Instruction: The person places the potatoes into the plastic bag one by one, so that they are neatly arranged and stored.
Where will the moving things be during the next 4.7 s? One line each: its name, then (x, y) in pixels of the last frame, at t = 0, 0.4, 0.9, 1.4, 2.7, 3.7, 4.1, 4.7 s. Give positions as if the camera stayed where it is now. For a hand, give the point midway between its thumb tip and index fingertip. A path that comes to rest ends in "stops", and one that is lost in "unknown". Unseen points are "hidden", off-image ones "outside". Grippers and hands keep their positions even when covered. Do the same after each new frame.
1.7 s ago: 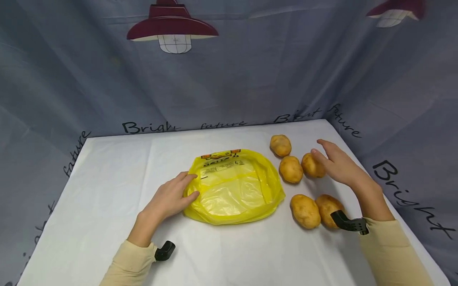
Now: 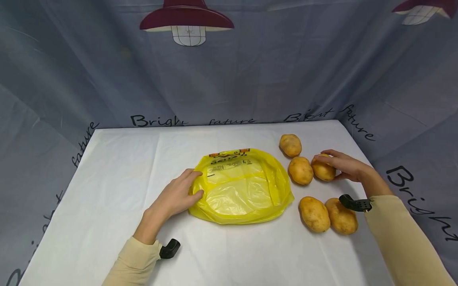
yellow potato: (323, 168) (323, 168) (329, 168) (338, 168) (322, 161) (301, 160) (294, 159) (281, 155)
right hand: (324, 155) (323, 158) (331, 157) (340, 157) (321, 150) (298, 149) (290, 150) (276, 148)

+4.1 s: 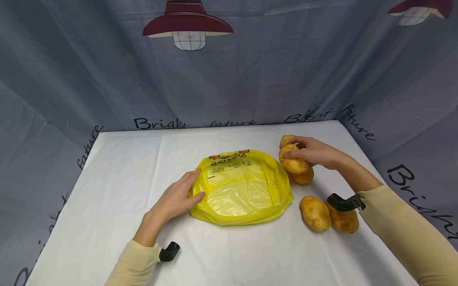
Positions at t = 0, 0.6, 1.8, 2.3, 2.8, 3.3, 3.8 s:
yellow potato: (293, 159) (280, 155) (262, 164) (259, 168) stops
right hand: (290, 150) (276, 148) (257, 159) (256, 163) (253, 167) stops

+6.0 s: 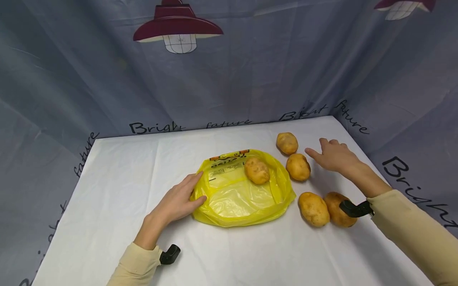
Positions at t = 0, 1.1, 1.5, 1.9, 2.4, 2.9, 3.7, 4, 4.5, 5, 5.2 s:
yellow potato: (340, 210) (340, 210) (340, 210) (339, 210) (339, 209) (338, 209) (348, 202) (345, 194) (322, 183) (292, 169) (283, 165)
right hand: (321, 146) (358, 184) (351, 192) (344, 194) (339, 198) (339, 198) (347, 190) (348, 181) (323, 169) (293, 157) (283, 153)

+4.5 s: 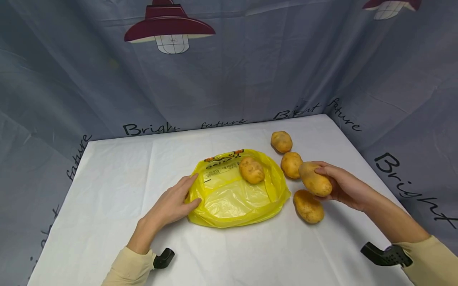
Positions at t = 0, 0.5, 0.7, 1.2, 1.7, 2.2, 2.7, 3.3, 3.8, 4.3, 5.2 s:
yellow potato: (315, 180) (286, 167) (276, 163) (257, 160) (240, 161) (232, 165) (231, 167) (230, 170) stops
right hand: (317, 166) (287, 155) (277, 151) (254, 151) (238, 153) (231, 159) (231, 163) (231, 169) (231, 171) (234, 166) (271, 136)

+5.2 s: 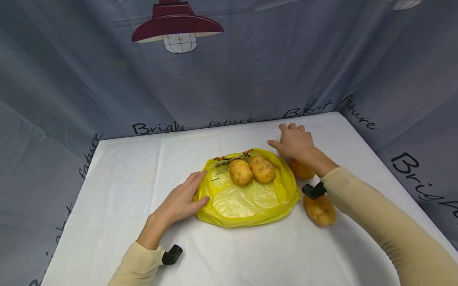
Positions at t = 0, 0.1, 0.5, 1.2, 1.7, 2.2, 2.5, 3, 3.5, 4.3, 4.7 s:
yellow potato: (291, 140) (291, 140) (291, 140) (291, 141) (287, 140) (280, 132) (276, 133) (266, 142) (248, 158) (222, 173) (219, 177)
right hand: (281, 135) (284, 133) (290, 131) (299, 128) (289, 133) (279, 126) (275, 127) (264, 137) (245, 155) (221, 174) (216, 175)

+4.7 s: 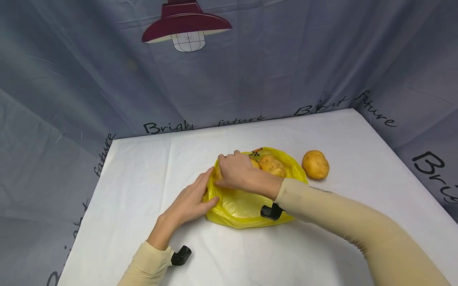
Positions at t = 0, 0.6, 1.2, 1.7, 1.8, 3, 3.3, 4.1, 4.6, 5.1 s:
right hand: (225, 174) (223, 175) (222, 161) (226, 152) (230, 151) (294, 145) (303, 144) (319, 154) (317, 159) (317, 158)

